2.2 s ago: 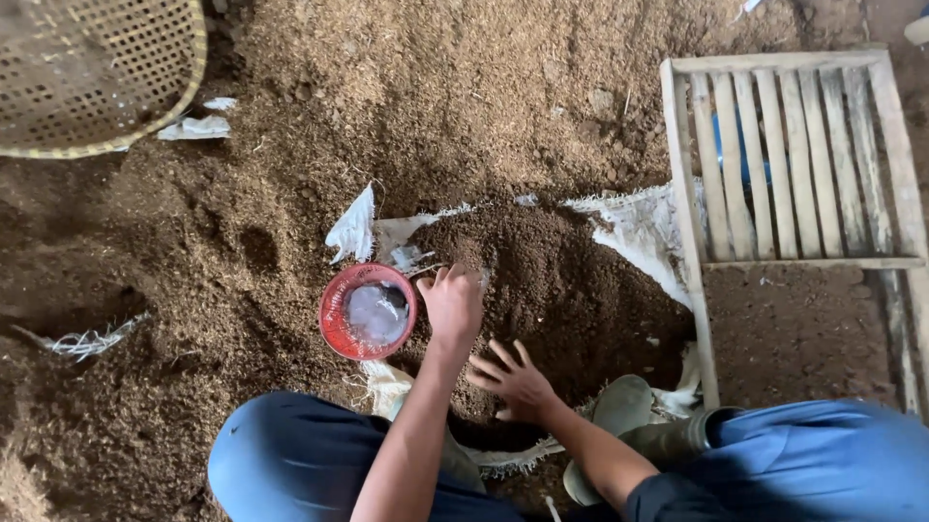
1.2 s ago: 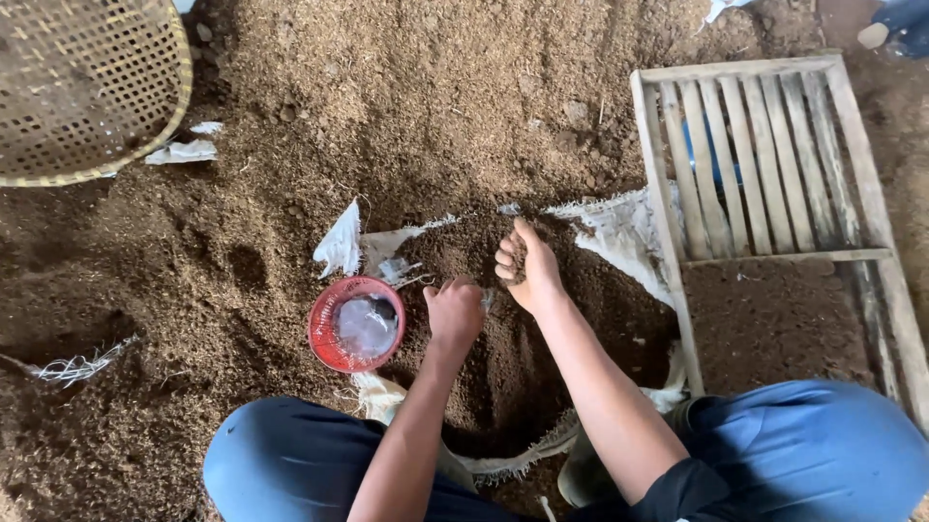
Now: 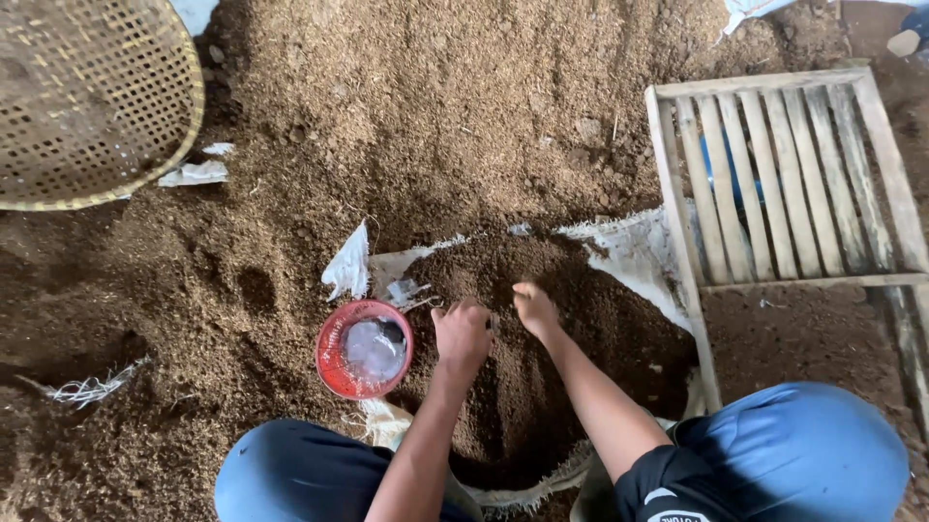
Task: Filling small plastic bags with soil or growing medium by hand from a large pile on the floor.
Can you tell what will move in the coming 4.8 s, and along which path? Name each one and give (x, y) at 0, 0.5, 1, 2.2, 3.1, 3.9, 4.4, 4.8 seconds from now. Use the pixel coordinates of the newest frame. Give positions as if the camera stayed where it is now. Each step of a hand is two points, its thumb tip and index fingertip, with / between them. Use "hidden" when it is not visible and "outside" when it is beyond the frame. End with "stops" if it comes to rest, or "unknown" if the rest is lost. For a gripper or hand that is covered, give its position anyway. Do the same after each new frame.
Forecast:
right hand: (514, 297)/(514, 286) (504, 347)/(507, 336) (516, 238)/(506, 268) (479, 320)/(481, 295) (473, 354)/(488, 313) (503, 248)/(500, 275) (488, 321)/(486, 308) (477, 324)/(478, 313)

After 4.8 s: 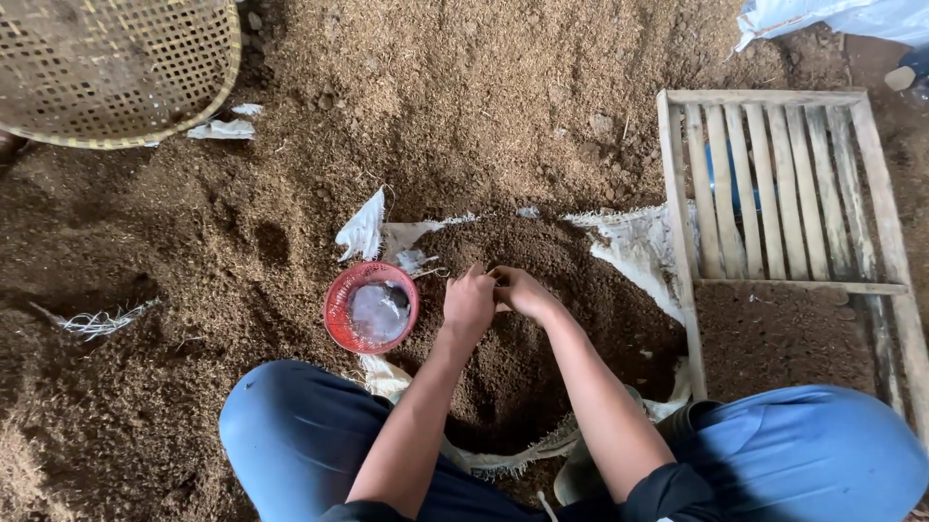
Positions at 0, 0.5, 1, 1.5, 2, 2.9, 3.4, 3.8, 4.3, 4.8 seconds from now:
small clear plastic seedling bag: (496, 290) (497, 292) (499, 294) (489, 276) (484, 273) (482, 270) (482, 270) (484, 272) (500, 275) (497, 278)
left hand: (491, 288)/(491, 292) (483, 293)/(487, 297) (486, 307)/(488, 302) (496, 278)/(493, 276) (483, 275)/(485, 276) (480, 271)/(483, 273) (481, 269)/(482, 271) (484, 271)/(483, 273) (523, 294)/(494, 252) (514, 282)/(506, 261)
right hand: (488, 293)/(488, 285) (484, 300)/(486, 294) (485, 303)/(483, 293) (498, 276)/(496, 271) (491, 269)/(494, 261) (479, 274)/(480, 268) (484, 271)/(479, 269) (490, 269)/(488, 273) (517, 267)/(518, 260) (507, 274)/(516, 269)

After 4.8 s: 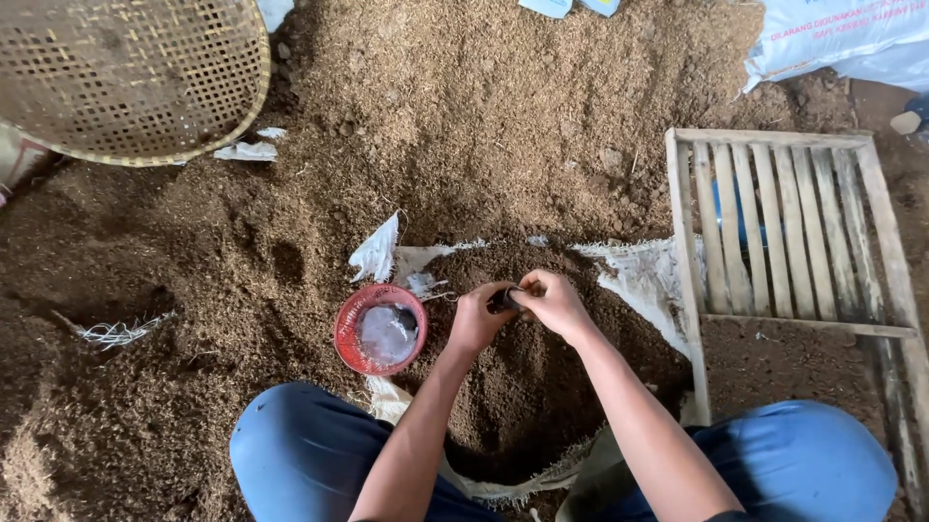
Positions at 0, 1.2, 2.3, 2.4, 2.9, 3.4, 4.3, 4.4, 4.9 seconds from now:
left hand: (520, 305)/(513, 285) (515, 300)/(514, 283) (506, 301)/(501, 277) (506, 302)/(501, 278) (523, 310)/(521, 287) (529, 320)/(527, 292) (502, 295)/(494, 274) (501, 293)/(494, 274) (516, 295)/(508, 278)
right hand: (514, 297)/(522, 293) (515, 291)/(521, 284) (488, 358)/(501, 353) (505, 320)/(505, 342) (573, 224)/(567, 257) (583, 224)/(573, 259) (511, 281)/(507, 275) (502, 291)/(508, 290) (505, 289)/(518, 282)

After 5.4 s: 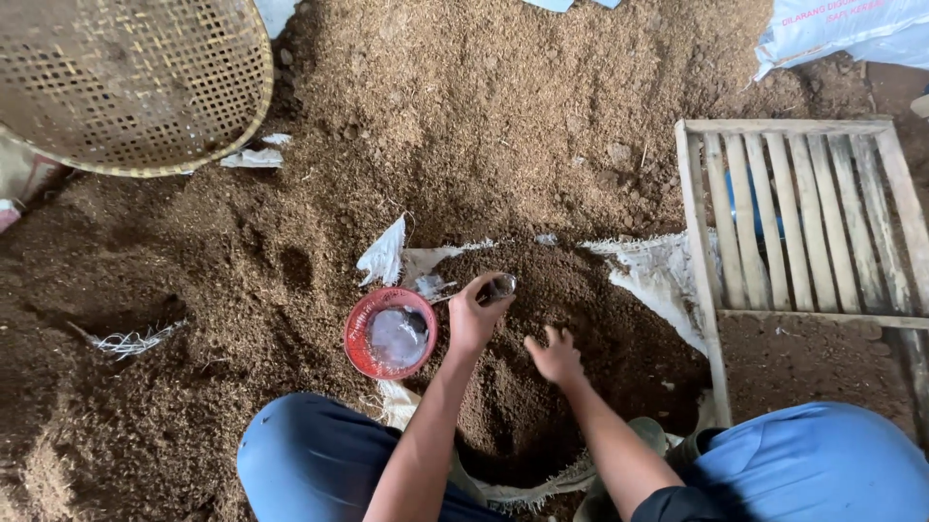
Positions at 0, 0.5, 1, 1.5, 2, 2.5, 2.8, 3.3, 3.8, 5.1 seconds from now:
small clear plastic seedling bag: (495, 290) (506, 295) (519, 306) (519, 306) (506, 298) (501, 292) (508, 298) (518, 310) (502, 296) (516, 306)
left hand: (514, 296)/(502, 275) (521, 305)/(514, 281) (532, 315)/(529, 290) (534, 320)/(531, 290) (523, 304)/(517, 280) (517, 296)/(508, 273) (523, 304)/(517, 280) (529, 324)/(532, 294) (516, 306)/(513, 278) (532, 320)/(522, 291)
right hand: (521, 336)/(547, 330) (554, 284)/(552, 297) (584, 220)/(574, 250) (581, 222)/(569, 245) (511, 292)/(548, 296) (514, 294)/(545, 301) (550, 236)/(546, 263) (575, 227)/(565, 266) (515, 274)/(541, 294) (547, 237)/(536, 246)

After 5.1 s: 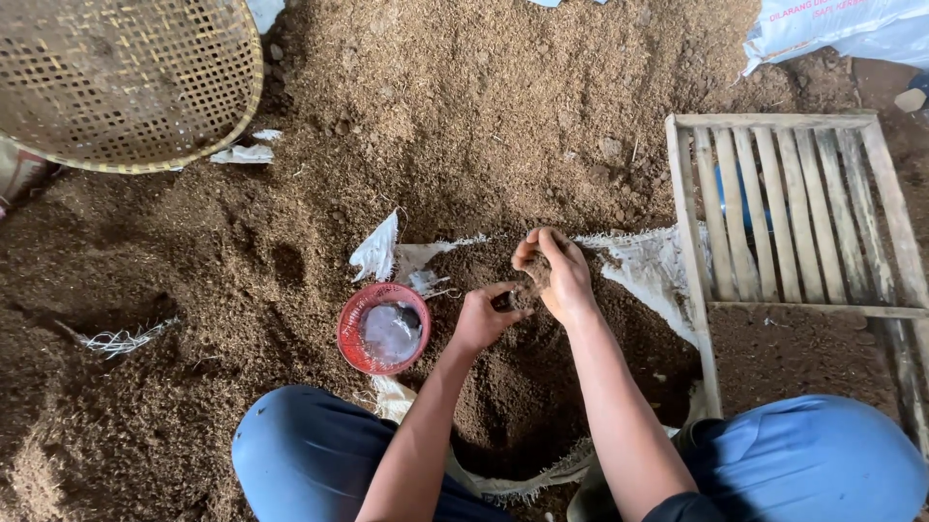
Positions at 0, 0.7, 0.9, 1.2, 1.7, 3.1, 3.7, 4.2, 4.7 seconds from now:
small clear plastic seedling bag: (511, 300) (498, 292) (498, 293) (501, 290) (489, 285) (501, 292) stops
left hand: (527, 313)/(517, 285) (520, 299)/(506, 274) (520, 299)/(509, 270) (515, 293)/(509, 269) (508, 289)/(493, 265) (515, 300)/(504, 282) (513, 297)/(506, 278) (512, 291)/(507, 273) (515, 294)/(508, 271)
right hand: (541, 230)/(529, 240) (515, 253)/(521, 239) (504, 276)/(508, 275) (491, 292)/(503, 271) (499, 306)/(516, 299) (493, 304)/(511, 244) (494, 293)/(509, 273) (507, 280)/(511, 278) (505, 275)/(506, 278)

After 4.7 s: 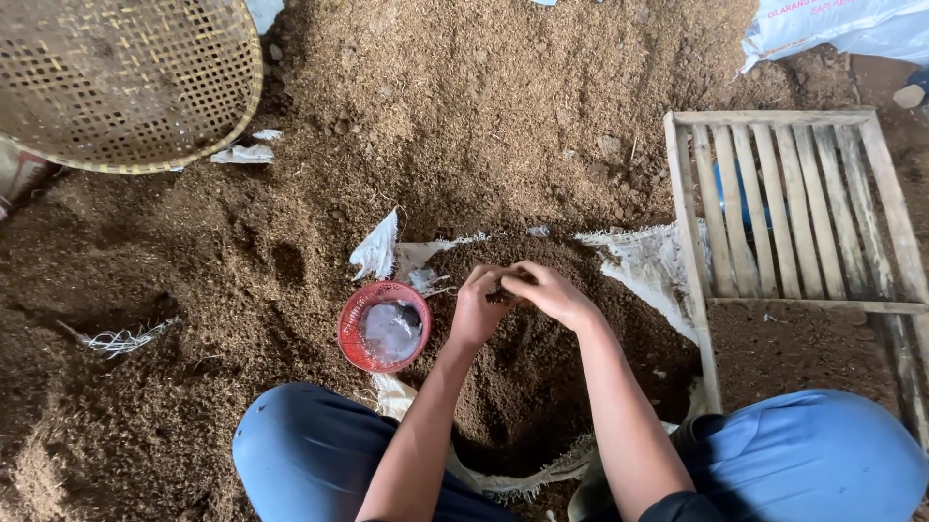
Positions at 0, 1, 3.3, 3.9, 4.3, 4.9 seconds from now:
small clear plastic seedling bag: (502, 289) (525, 262) outside outside outside outside
left hand: (515, 291)/(509, 268) (496, 286)/(494, 253) (469, 322)/(476, 320) (485, 331)/(493, 329) (490, 337)/(496, 335) (489, 340)/(495, 337)
right hand: (505, 272)/(506, 275) (506, 273)/(515, 251) outside outside outside outside

